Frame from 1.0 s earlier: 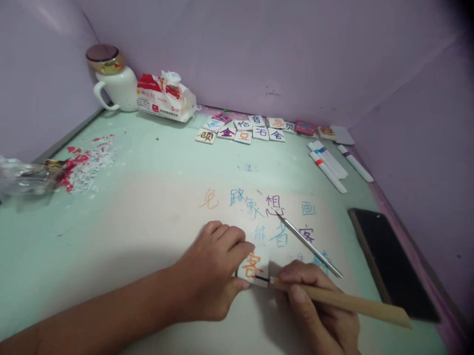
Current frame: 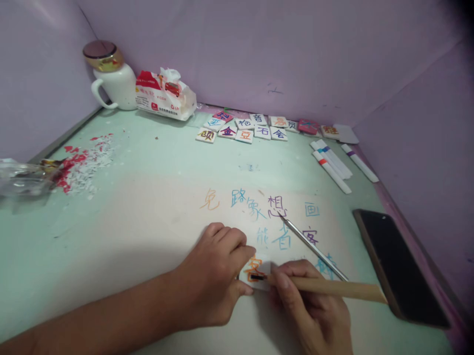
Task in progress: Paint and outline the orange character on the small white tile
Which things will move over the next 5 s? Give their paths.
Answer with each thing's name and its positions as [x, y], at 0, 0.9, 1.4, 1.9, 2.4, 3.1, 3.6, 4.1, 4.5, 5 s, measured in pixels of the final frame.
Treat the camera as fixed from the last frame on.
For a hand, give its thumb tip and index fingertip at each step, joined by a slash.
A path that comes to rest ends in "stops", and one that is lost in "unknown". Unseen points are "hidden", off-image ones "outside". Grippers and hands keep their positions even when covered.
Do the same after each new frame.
wooden-handled carving tool: [322, 287] [335, 306] [321, 279] [318, 276] [327, 279] [326, 288] [320, 280] [344, 288] [342, 276] [332, 267]
left hand: [246, 282]/[255, 263] [255, 293]/[255, 264] [255, 292]/[256, 267] [254, 288]/[257, 269] [253, 288]/[258, 270] [252, 289]/[256, 268] [254, 290]/[257, 271] [245, 276]/[264, 252] [249, 287]/[266, 262] [250, 281]/[259, 261]
right hand: [276, 272]/[272, 284] [281, 281]/[279, 288] [282, 267]/[278, 283] [282, 270]/[279, 282] [295, 271]/[287, 279] [285, 273]/[281, 287] [284, 273]/[280, 283] [313, 281]/[301, 277] [296, 271]/[294, 269] [293, 264]/[283, 263]

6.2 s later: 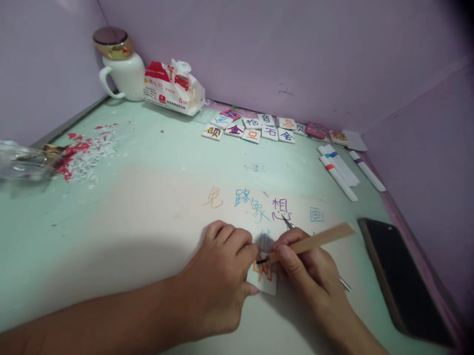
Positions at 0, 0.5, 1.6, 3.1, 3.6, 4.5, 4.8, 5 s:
small white tile with orange character: [262, 272] [263, 274] [267, 292] [260, 290] stops
wooden-handled carving tool: [307, 244] [298, 237] [352, 282] [356, 311] [348, 313] [318, 281] [313, 282] [328, 286]
left hand: [249, 284]/[259, 267] [246, 282]/[259, 266] [243, 302]/[279, 285] [267, 320]/[262, 274] [266, 320]/[261, 278] [264, 316]/[263, 276] stops
right hand: [278, 245]/[276, 256] [277, 238]/[277, 253] [339, 271]/[319, 278] [319, 300]/[304, 299] [303, 297]/[294, 303] [293, 273]/[289, 288] [290, 277]/[288, 296] [308, 277]/[298, 292]

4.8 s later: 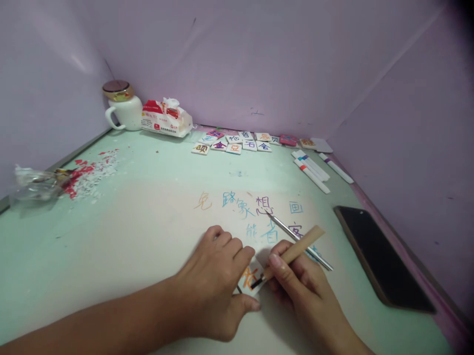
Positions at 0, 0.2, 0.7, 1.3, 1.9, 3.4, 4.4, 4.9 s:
wooden-handled carving tool: [289, 255] [301, 256] [302, 261] [293, 257] [295, 262] [307, 252] [295, 274] [280, 244]
left hand: [255, 304]/[253, 268] [253, 304]/[254, 266] [252, 299]/[257, 262] [250, 302]/[256, 270] [248, 299]/[260, 269] [247, 295]/[248, 266] [242, 291]/[245, 274] [248, 292]/[245, 272]
right hand: [268, 253]/[272, 276] [282, 250]/[281, 270] [276, 256]/[276, 268] [272, 254]/[272, 271] [276, 258]/[275, 273] [286, 254]/[276, 257] [262, 272]/[255, 279] [262, 251]/[259, 260]

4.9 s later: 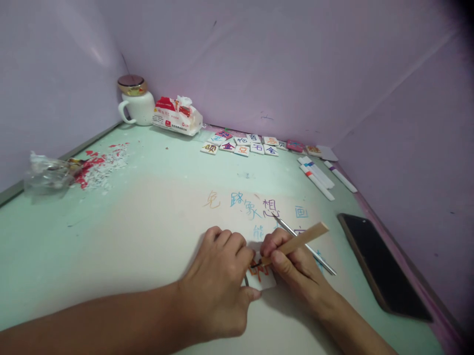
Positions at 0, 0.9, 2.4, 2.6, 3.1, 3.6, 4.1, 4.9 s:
small white tile with orange character: [260, 271] [259, 270] [255, 279] [254, 280] stops
wooden-handled carving tool: [290, 246] [297, 256] [326, 268] [326, 272] [324, 279] [321, 290] [297, 257] [310, 269]
left hand: [254, 290]/[252, 271] [253, 289]/[254, 271] [257, 305]/[262, 258] [251, 299]/[257, 272] [254, 297]/[252, 276] stops
right hand: [273, 251]/[268, 260] [274, 258]/[269, 265] [301, 268]/[292, 272] [299, 270]/[290, 275] [290, 275]/[285, 281] [283, 280]/[278, 287] [278, 252]/[278, 271] [284, 266]/[282, 284]

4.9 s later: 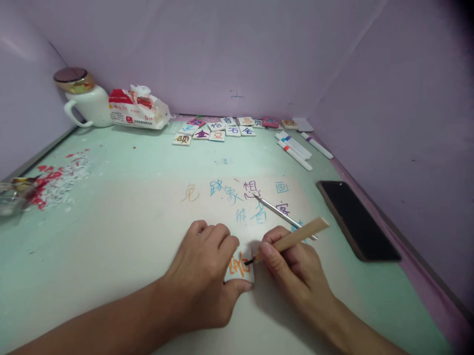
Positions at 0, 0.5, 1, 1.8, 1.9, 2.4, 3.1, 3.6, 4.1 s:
small white tile with orange character: [239, 266] [239, 265] [239, 265] [239, 266] [238, 266] [239, 265] [246, 260] [256, 292] [243, 252]
wooden-handled carving tool: [287, 242] [279, 235] [283, 238] [276, 233] [275, 233] [296, 226] [304, 225] [305, 222] [310, 224]
left hand: [242, 276]/[238, 260] [242, 277]/[238, 260] [242, 275]/[239, 261] [243, 277]/[240, 260] [243, 276]/[240, 259] [243, 276]/[246, 254] [243, 275]/[252, 245] [248, 295]/[267, 271] [238, 270]/[242, 245]
right hand: [263, 244]/[264, 262] [259, 236]/[262, 254] [261, 241]/[264, 261] [256, 233]/[261, 250] [256, 235]/[260, 251] [288, 217]/[283, 232] [298, 215]/[287, 228] stops

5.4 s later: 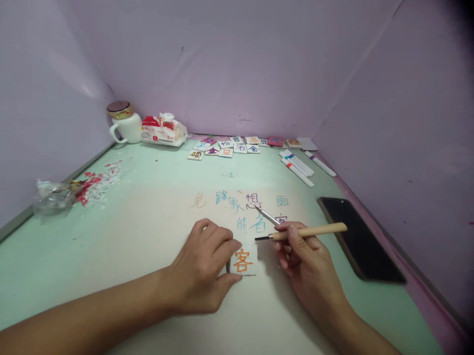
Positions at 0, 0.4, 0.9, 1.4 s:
left hand: [235, 267]/[242, 252] [236, 269]/[243, 251] [225, 258]/[225, 270] [220, 267]/[228, 276]

